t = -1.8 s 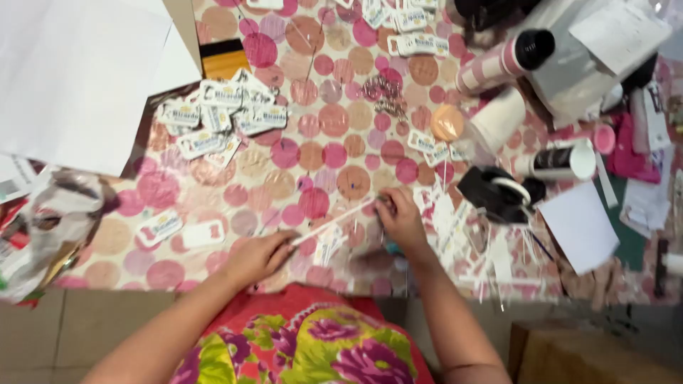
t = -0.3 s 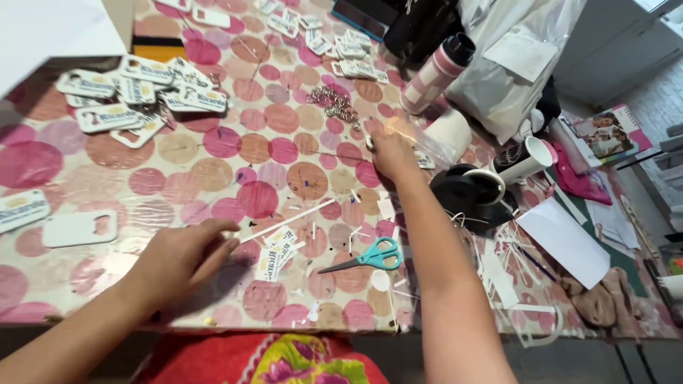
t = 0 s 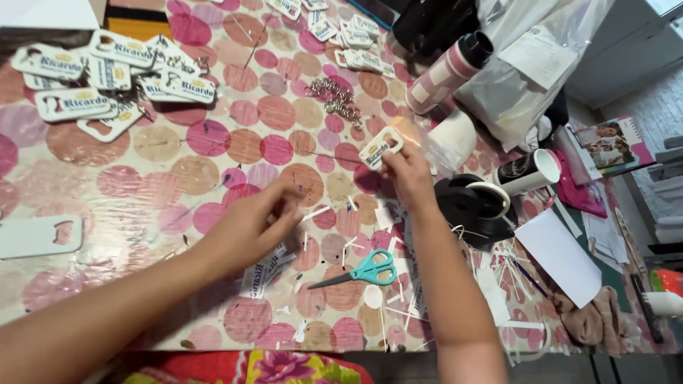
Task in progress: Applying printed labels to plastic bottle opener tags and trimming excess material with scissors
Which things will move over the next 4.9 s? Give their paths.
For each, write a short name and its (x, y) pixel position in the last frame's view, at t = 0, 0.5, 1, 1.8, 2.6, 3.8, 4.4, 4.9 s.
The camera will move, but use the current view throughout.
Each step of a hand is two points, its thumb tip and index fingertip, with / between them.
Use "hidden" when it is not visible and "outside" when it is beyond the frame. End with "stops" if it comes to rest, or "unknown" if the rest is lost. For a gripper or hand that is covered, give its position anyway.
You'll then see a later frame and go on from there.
white Ricardo bottle opener tag: (380, 148) (297, 188) (277, 185) (306, 201) (284, 196) (292, 200) (295, 216) (289, 212)
small metal key ring: hidden hidden hidden hidden (318, 196) (305, 210) (314, 201) (308, 201)
left hand: (299, 222)/(307, 195) (305, 201)/(311, 189) (283, 199)/(278, 175) (291, 211)/(292, 171) (288, 201)/(297, 180) (298, 216)/(297, 221) (294, 223)/(298, 213) (293, 215)/(301, 197)
right hand: (385, 153)/(384, 145) (358, 160)/(358, 149) (347, 125)/(354, 122) (341, 189)/(335, 182) (323, 202)/(325, 187) (312, 208)/(316, 209) (326, 198)/(325, 200) (314, 204)/(313, 206)

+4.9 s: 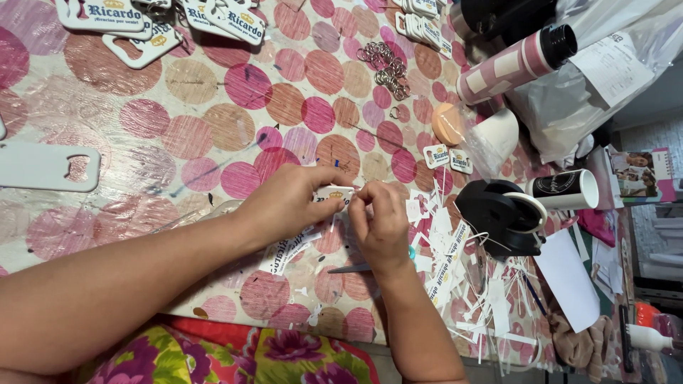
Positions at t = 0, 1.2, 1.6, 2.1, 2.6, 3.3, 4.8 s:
white Ricardo bottle opener tag: (333, 197) (333, 196) (333, 185) (337, 198) (344, 217) (346, 213) (182, 74)
white Ricardo bottle opener tag: (438, 156) (438, 156) (438, 156) (438, 156) (438, 156) (438, 156) (316, 154)
small metal key ring: (355, 190) (340, 196) (362, 180) (367, 192) (377, 219) (368, 218) (212, 58)
left hand: (341, 204)/(351, 186) (331, 202)/(335, 197) (339, 198)/(344, 181) (351, 210)/(348, 193) (355, 227)/(356, 214) (343, 229)/(345, 215) (311, 163)/(310, 143)
right hand: (360, 194)/(361, 197) (348, 198)/(350, 200) (368, 194)/(369, 176) (378, 199)/(370, 205) (391, 226)/(372, 230) (364, 223)/(366, 236) (302, 185)/(303, 176)

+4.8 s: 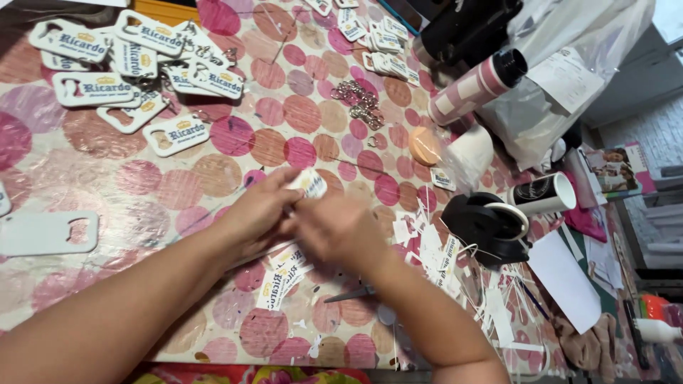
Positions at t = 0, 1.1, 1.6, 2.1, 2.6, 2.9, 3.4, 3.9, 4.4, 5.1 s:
white Ricardo bottle opener tag: (305, 187) (318, 193) (327, 196) (327, 196) (328, 195) (324, 202) (324, 212) (326, 213) (315, 202) (323, 218)
small metal key ring: hidden (340, 201) (334, 209) (334, 209) (335, 206) (354, 199) (340, 203) (335, 204) (343, 196) (336, 211)
left hand: (301, 196)/(298, 177) (315, 198)/(330, 190) (327, 213)/(325, 209) (328, 211)/(326, 209) (327, 208)/(330, 206) (325, 217)/(336, 187) (329, 212)/(330, 203) (325, 213)/(330, 204) (324, 206)/(326, 186) (323, 220)/(326, 212)
right hand: (294, 218)/(294, 210) (343, 202)/(353, 194) (339, 208)/(344, 205) (341, 206)/(344, 206) (338, 208)/(344, 207) (361, 201)/(362, 201) (348, 202)/(348, 204) (338, 209)/(337, 206) (366, 200)/(351, 187) (334, 222)/(338, 220)

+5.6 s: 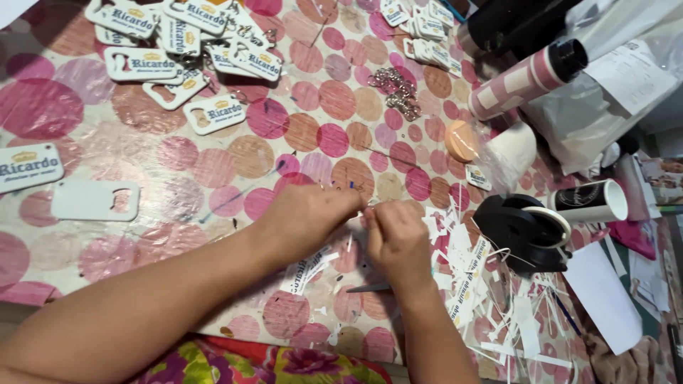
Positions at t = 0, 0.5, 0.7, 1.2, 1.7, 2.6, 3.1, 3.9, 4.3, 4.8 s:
white Ricardo bottle opener tag: (356, 216) (359, 218) (362, 216) (361, 215) (306, 174) (210, 104) stops
small metal key ring: hidden hidden hidden hidden hidden (348, 183) (344, 199) stops
left hand: (351, 218)/(361, 207) (358, 225)/(362, 210) (359, 223)/(362, 211) (357, 223)/(358, 212) (245, 100)/(235, 85) (348, 194)/(356, 170) (342, 196)/(351, 192) (340, 193)/(345, 189) (341, 191)/(345, 188) (339, 195)/(340, 193)
right hand: (368, 211)/(373, 222) (372, 224)/(377, 233) (373, 221)/(376, 230) (367, 217)/(373, 231) (397, 186)/(408, 157) (356, 178)/(352, 171) (419, 162)/(424, 153) (457, 187)/(467, 166) (472, 181)/(475, 166) (447, 125)/(449, 120)

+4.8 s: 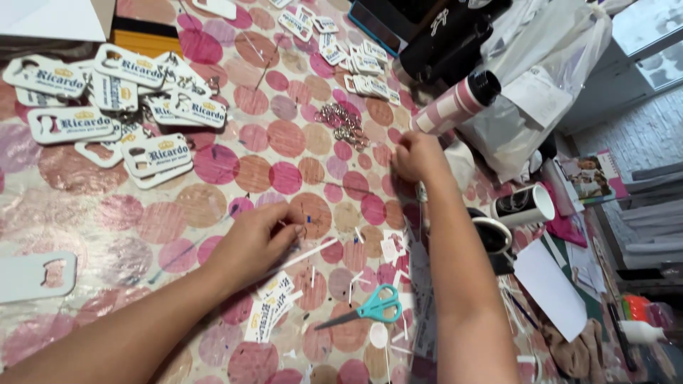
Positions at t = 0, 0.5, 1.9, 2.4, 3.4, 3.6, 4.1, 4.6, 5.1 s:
white Ricardo bottle opener tag: hidden hidden (314, 215) (303, 226) (295, 284) (296, 286) (295, 284) (297, 252) (303, 246)
small metal key ring: (302, 231) (305, 234) (315, 236) (332, 234) (321, 240) (322, 240) (318, 242) (330, 236) (327, 237)
left hand: (298, 230)/(299, 228) (298, 232)/(303, 230) (308, 225)/(309, 217) (294, 235)/(315, 222) (314, 242)/(313, 240) (314, 243)/(312, 241) (310, 242)/(310, 240) (323, 276)/(320, 248) (309, 245)/(314, 234)
right hand: (396, 149)/(397, 144) (381, 95)/(379, 86) (312, 245)/(333, 228) (337, 232)/(337, 223) (325, 243)/(332, 240) (326, 241)/(330, 240) (323, 245)/(323, 245) (341, 236)/(340, 236) (334, 237)/(332, 240)

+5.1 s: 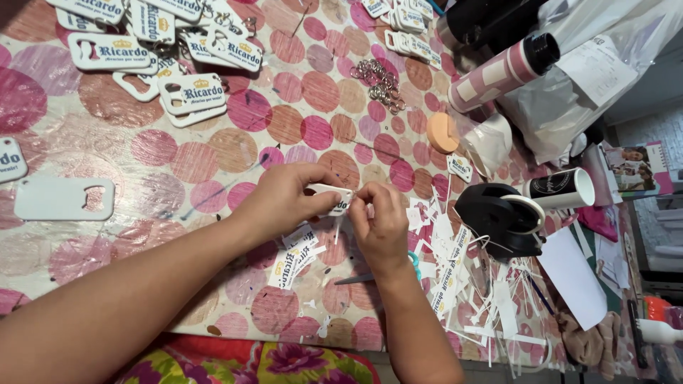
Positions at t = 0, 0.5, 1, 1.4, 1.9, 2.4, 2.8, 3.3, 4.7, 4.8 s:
white Ricardo bottle opener tag: (330, 199) (328, 198) (326, 201) (328, 202) (326, 198) (327, 205) (338, 206) hidden (203, 111) (203, 111)
small metal key ring: (354, 193) (352, 192) (349, 193) (353, 193) (359, 194) (359, 202) (347, 198) (344, 208) hidden hidden
left hand: (336, 199)/(342, 189) (335, 198)/(340, 188) (337, 198)/(337, 190) (330, 200)/(331, 197) (338, 197)/(342, 187) (342, 208)/(347, 196) (336, 206)/(341, 195) (334, 219)/(338, 211) (293, 143)/(294, 135) (295, 144)/(293, 137)
right hand: (361, 194)/(360, 196) (355, 196)/(353, 198) (354, 196)/(354, 197) (344, 203)/(339, 193) (371, 195)/(360, 202) (382, 211)/(364, 207) (351, 200)/(352, 210) (345, 212)/(351, 221) (419, 61)/(425, 47) (416, 64)/(422, 38)

